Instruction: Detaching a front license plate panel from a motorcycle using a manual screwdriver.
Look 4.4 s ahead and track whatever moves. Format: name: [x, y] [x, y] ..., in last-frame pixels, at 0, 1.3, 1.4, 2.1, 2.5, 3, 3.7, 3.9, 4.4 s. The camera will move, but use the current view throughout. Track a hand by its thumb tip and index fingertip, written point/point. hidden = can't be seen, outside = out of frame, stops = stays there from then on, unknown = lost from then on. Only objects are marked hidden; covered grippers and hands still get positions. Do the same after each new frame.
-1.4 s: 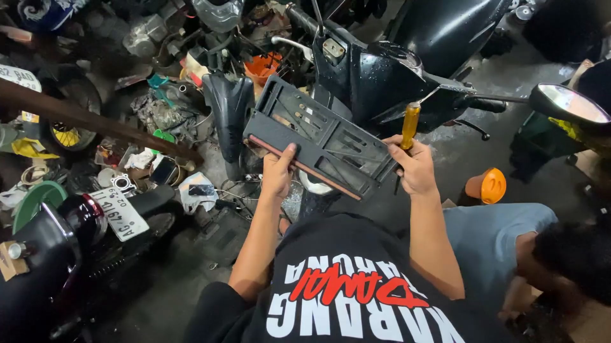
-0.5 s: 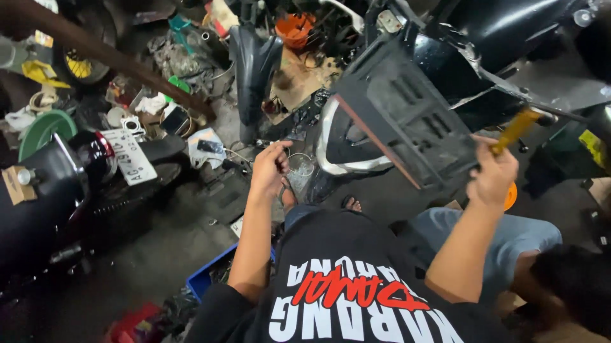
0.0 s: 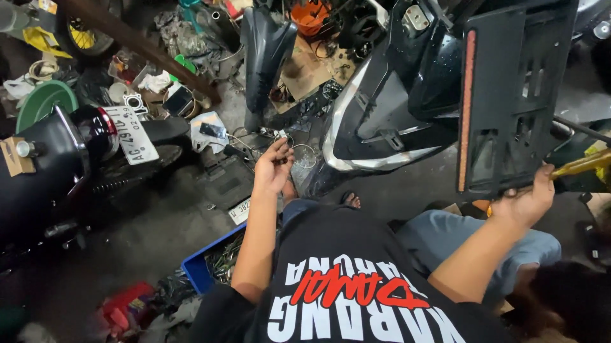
black plastic license plate holder: [516, 95] [369, 116] [369, 116] [368, 111] [363, 97] [358, 109] [375, 122] [380, 118] [381, 120]
yellow-handled screwdriver: [561, 171] [463, 115] [463, 115] [450, 120] [437, 124] [425, 145] [438, 142] [442, 140] [442, 139]
small dark bolts and nuts: hidden hidden hidden [298, 174] [293, 151] hidden hidden hidden hidden
left hand: [285, 154]/[285, 139] [283, 185]/[283, 173] [284, 186]/[285, 173] [289, 162]/[300, 164] [293, 140]/[296, 137] [321, 88]/[327, 112] [359, 124]/[349, 132] [362, 118]/[352, 129] [364, 116]/[354, 130]
right hand: [549, 166]/[530, 160] [444, 115]/[437, 117] [445, 116]/[437, 118] [435, 125]/[430, 125] [420, 125]/[418, 126] [409, 142]/[409, 140] [428, 137]/[429, 137] [430, 136]/[433, 136] [429, 137]/[436, 137]

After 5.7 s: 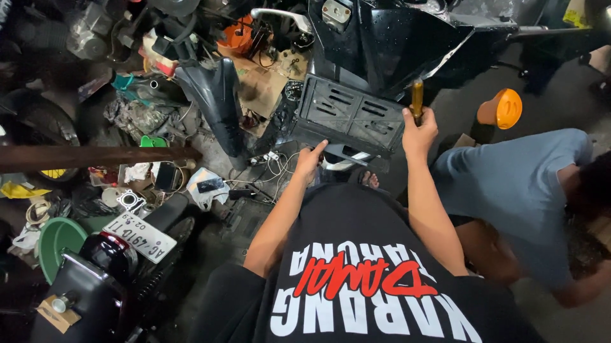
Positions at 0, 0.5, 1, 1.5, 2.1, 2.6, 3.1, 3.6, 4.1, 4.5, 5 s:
black plastic license plate holder: [349, 119] [351, 120] [349, 118] [349, 121] [350, 117] [352, 117] [345, 124] [362, 103] [366, 96] stops
yellow-handled screwdriver: [417, 107] [416, 112] [416, 112] [418, 113] [425, 116] [429, 113] [421, 115] [461, 125] [437, 107] [441, 95] [386, 138]
small dark bolts and nuts: hidden hidden hidden hidden [282, 149] [285, 154] hidden hidden hidden [314, 145] [323, 141]
left hand: [327, 141]/[323, 153] [324, 142]/[321, 150] [325, 141]/[322, 150] [296, 141]/[304, 146] [277, 143]/[282, 137] [287, 146]/[289, 141] [315, 129]/[305, 141] [342, 109]/[336, 127] [338, 112]/[329, 119] [314, 140]/[319, 131] [319, 129]/[335, 127]
right hand: [406, 110]/[414, 109] [405, 117]/[414, 116] [406, 116]/[413, 115] [405, 116]/[413, 113] [408, 116]/[412, 114] [409, 113]/[411, 111] [402, 118]/[404, 116] [423, 113]/[436, 108] [422, 104]/[432, 95] [429, 100]/[443, 90] [371, 125]/[367, 125]

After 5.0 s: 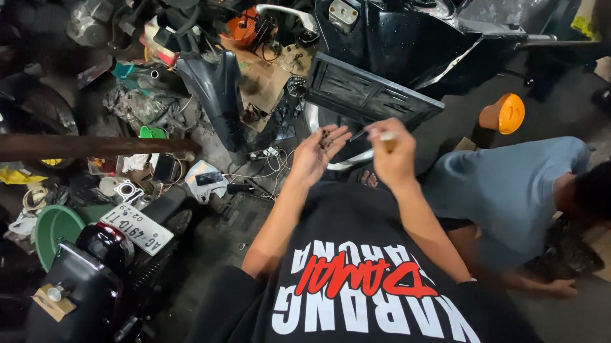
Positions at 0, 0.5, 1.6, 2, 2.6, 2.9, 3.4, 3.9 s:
yellow-handled screwdriver: [389, 142] [339, 153] [367, 139] [370, 135] [362, 148] [365, 147] [372, 148] [372, 154]
small dark bolts and nuts: [325, 141] hidden [346, 144] [335, 139] [337, 140] [339, 140] [345, 142] [347, 147]
left hand: [321, 129]/[337, 127] [325, 145]/[334, 141] [344, 145]/[344, 139] [331, 137]/[334, 133] [332, 143]/[332, 135] [336, 143]/[336, 137] [341, 142]/[343, 139] [343, 146]/[344, 143]
right hand: [374, 127]/[370, 128] [336, 150]/[336, 147] [351, 149]/[361, 136] [373, 132]/[370, 120] [340, 143]/[344, 137] [345, 142]/[347, 139] [350, 140]/[353, 134] [351, 150]/[353, 143]

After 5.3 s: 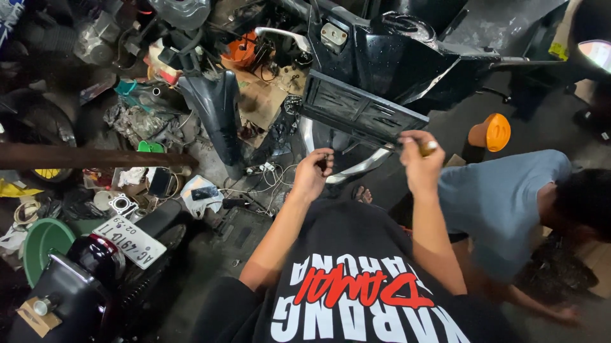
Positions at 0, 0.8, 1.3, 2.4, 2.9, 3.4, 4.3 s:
black plastic license plate holder: [362, 110] [364, 111] [361, 108] [358, 111] [359, 112] [349, 124] [353, 125]
yellow-handled screwdriver: [427, 149] [440, 131] [440, 126] [448, 125] [431, 129] [406, 156] [412, 155]
small dark bolts and nuts: [324, 163] [330, 152] hidden hidden hidden hidden hidden
left hand: [324, 155]/[332, 151] [329, 144]/[335, 144] [333, 128]/[339, 126] [333, 135]/[331, 134] [335, 141]/[340, 138] [324, 154]/[331, 155] [326, 156]/[332, 157]
right hand: [407, 141]/[403, 136] [420, 129]/[430, 124] [423, 127]/[430, 125] [434, 121]/[430, 113] [417, 128]/[420, 128] [396, 155]/[399, 157] [399, 150]/[402, 154]

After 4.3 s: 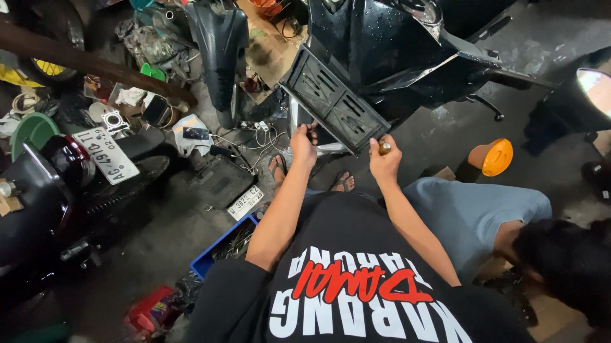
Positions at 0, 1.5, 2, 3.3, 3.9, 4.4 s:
left hand: [303, 125]/[308, 128] [290, 126]/[298, 129] [346, 123]/[350, 127] [339, 138]/[341, 139] [342, 130]/[341, 131] [344, 129]/[340, 127]

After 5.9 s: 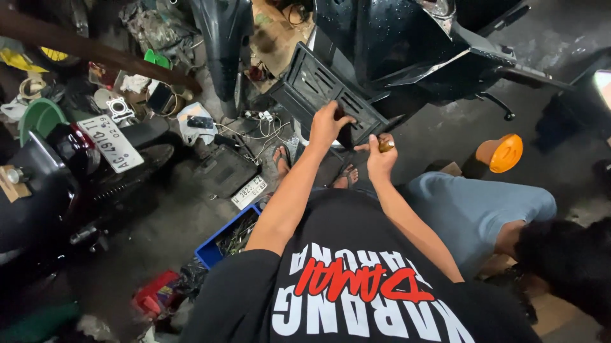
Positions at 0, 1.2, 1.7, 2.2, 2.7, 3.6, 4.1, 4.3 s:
yellow-handled screwdriver: [385, 146] [373, 156] [376, 149] [374, 151] [367, 155] [368, 157] hidden hidden
right hand: [372, 136]/[374, 139] [371, 137]/[370, 129] [373, 137]/[371, 129] [371, 140]/[370, 133] [362, 144]/[361, 142] [367, 131]/[365, 128] [365, 126]/[365, 129] [366, 125]/[366, 130]

